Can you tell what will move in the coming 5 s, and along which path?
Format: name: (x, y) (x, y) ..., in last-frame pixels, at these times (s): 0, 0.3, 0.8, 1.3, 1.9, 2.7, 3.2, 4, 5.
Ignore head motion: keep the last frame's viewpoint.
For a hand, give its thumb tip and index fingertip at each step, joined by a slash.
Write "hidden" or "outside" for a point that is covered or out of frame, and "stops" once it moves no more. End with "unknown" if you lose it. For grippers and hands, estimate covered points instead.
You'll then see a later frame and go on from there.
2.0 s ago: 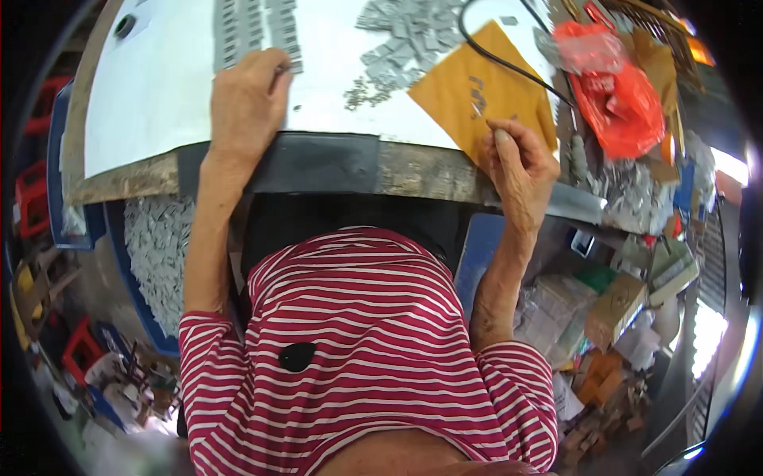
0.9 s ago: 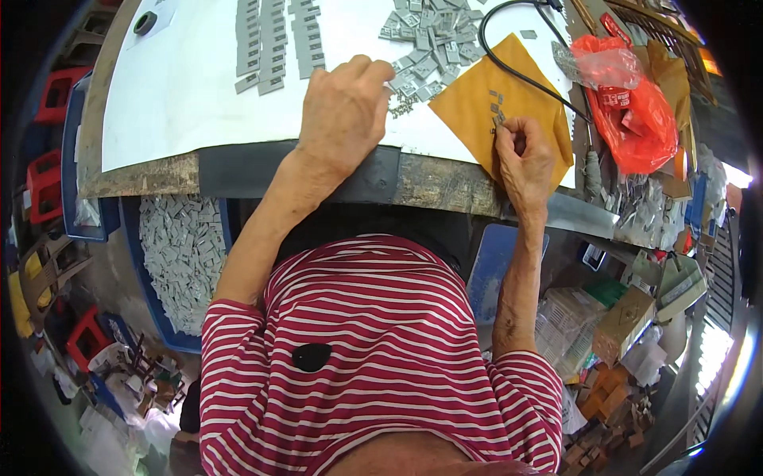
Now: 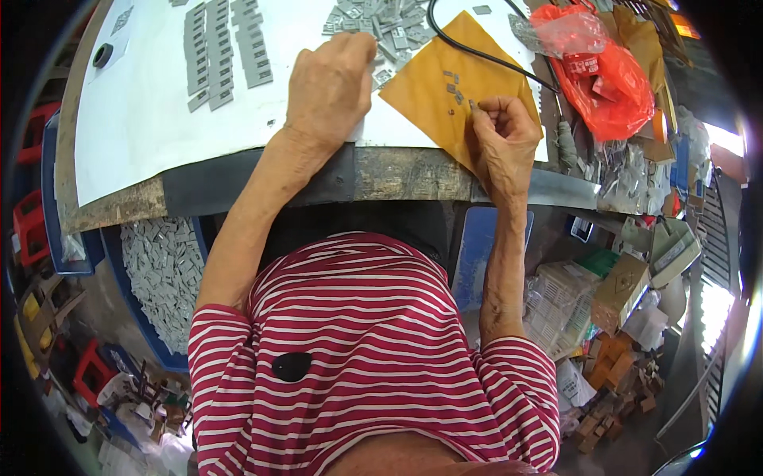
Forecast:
gray rectangular plastic plate: hidden (384, 63) (389, 114) (393, 123) (390, 123) (388, 114) (404, 120) (385, 112) (381, 116)
tiny metal clip: (472, 105) (479, 106) (485, 110) (482, 114) (492, 112) (418, 114) hidden hidden hidden
left hand: (368, 63)/(370, 53) (370, 73)/(380, 55) (389, 115)/(384, 100) (393, 124)/(387, 111) (389, 121)/(389, 107) (375, 105)/(378, 101) (387, 117)/(390, 113) (376, 115)/(374, 102) (370, 114)/(373, 105)
right hand: (478, 111)/(482, 108) (486, 115)/(483, 108) (489, 113)/(488, 107) (489, 114)/(487, 111) (495, 113)/(498, 108) (429, 120)/(425, 106) (418, 117)/(415, 104) (405, 120)/(403, 108) (398, 117)/(394, 110)

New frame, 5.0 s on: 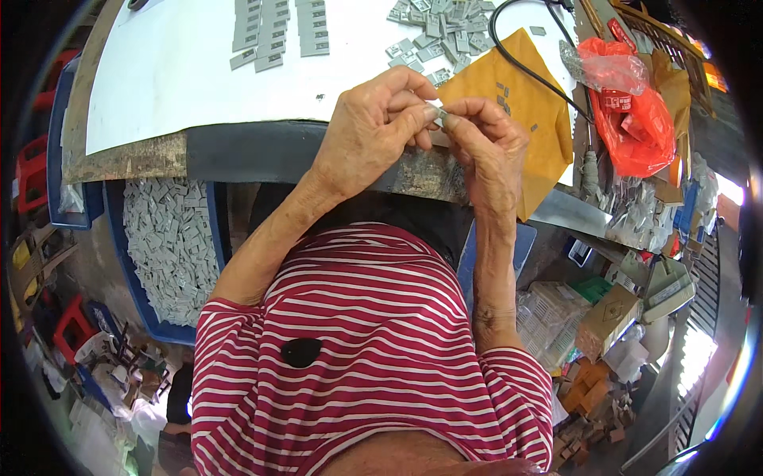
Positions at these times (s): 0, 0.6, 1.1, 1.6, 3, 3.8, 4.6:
gray rectangular plastic plate: (438, 114) (424, 108) (401, 98) (314, 72) (318, 55) stops
gray rectangular plastic plate: hidden hidden hidden hidden (411, 71) (411, 71) (431, 65)
tiny metal clip: hidden hidden hidden hidden (504, 110) hidden (511, 126)
left hand: (427, 110)/(430, 101) (417, 120)/(418, 98) (394, 108)/(395, 87) (311, 78)/(304, 66) (366, 87)/(369, 79) (393, 78)/(396, 67) (422, 69)/(422, 63)
right hand: (451, 118)/(447, 110) (447, 105)/(436, 97) (436, 95)/(424, 89) (485, 110)/(475, 99) (513, 116)/(515, 115) (530, 120)/(530, 117) (518, 128)/(520, 126)

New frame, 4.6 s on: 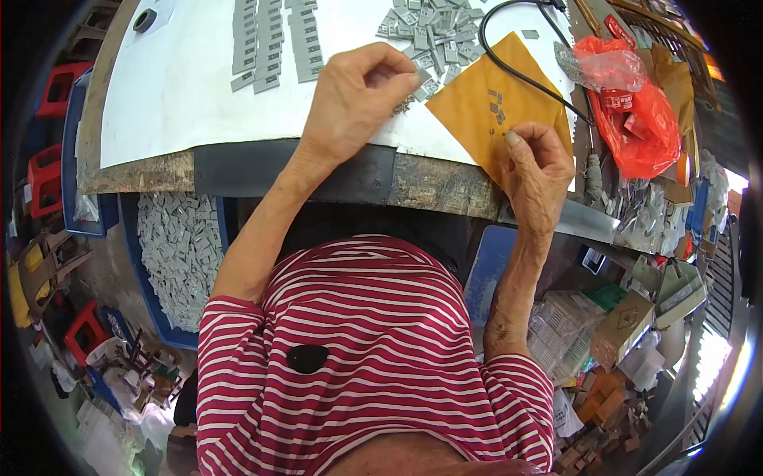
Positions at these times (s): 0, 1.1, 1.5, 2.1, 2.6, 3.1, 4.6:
gray rectangular plastic plate: (420, 77) (434, 120) (426, 103) (428, 99) (434, 108) (434, 108) (430, 135)
tiny metal clip: (505, 133) (472, 121) (459, 116) (458, 120) (458, 119) (450, 122) hidden
left hand: (412, 83)/(412, 76) (429, 116)/(428, 115) (413, 108)/(415, 92) (421, 108)/(429, 94) (422, 113)/(441, 97) (421, 113)/(441, 106) (423, 129)/(432, 124)
right hand: (512, 135)/(515, 132) (447, 119)/(450, 115) (464, 121)/(466, 118) (464, 125)/(467, 119) (463, 124)/(467, 118) (455, 127)/(460, 117) (446, 133)/(443, 128)

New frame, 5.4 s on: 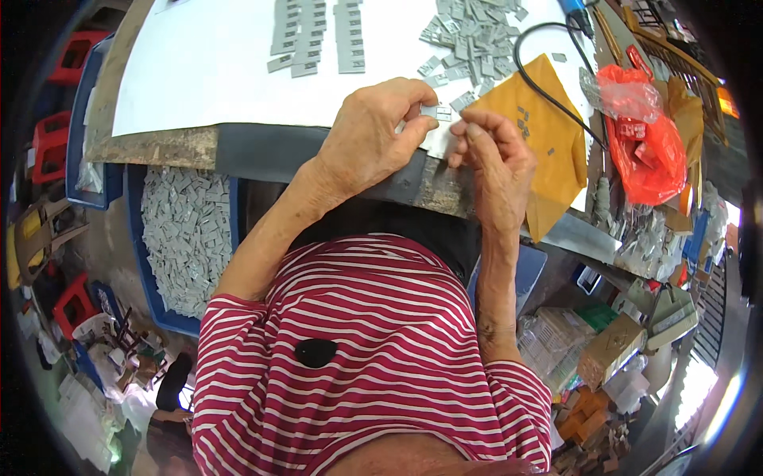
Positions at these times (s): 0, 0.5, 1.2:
gray rectangular plastic plate: (436, 113) (356, 89) (358, 77)
left hand: (429, 121)/(430, 103) (351, 96)/(346, 81) (353, 89)/(352, 79)

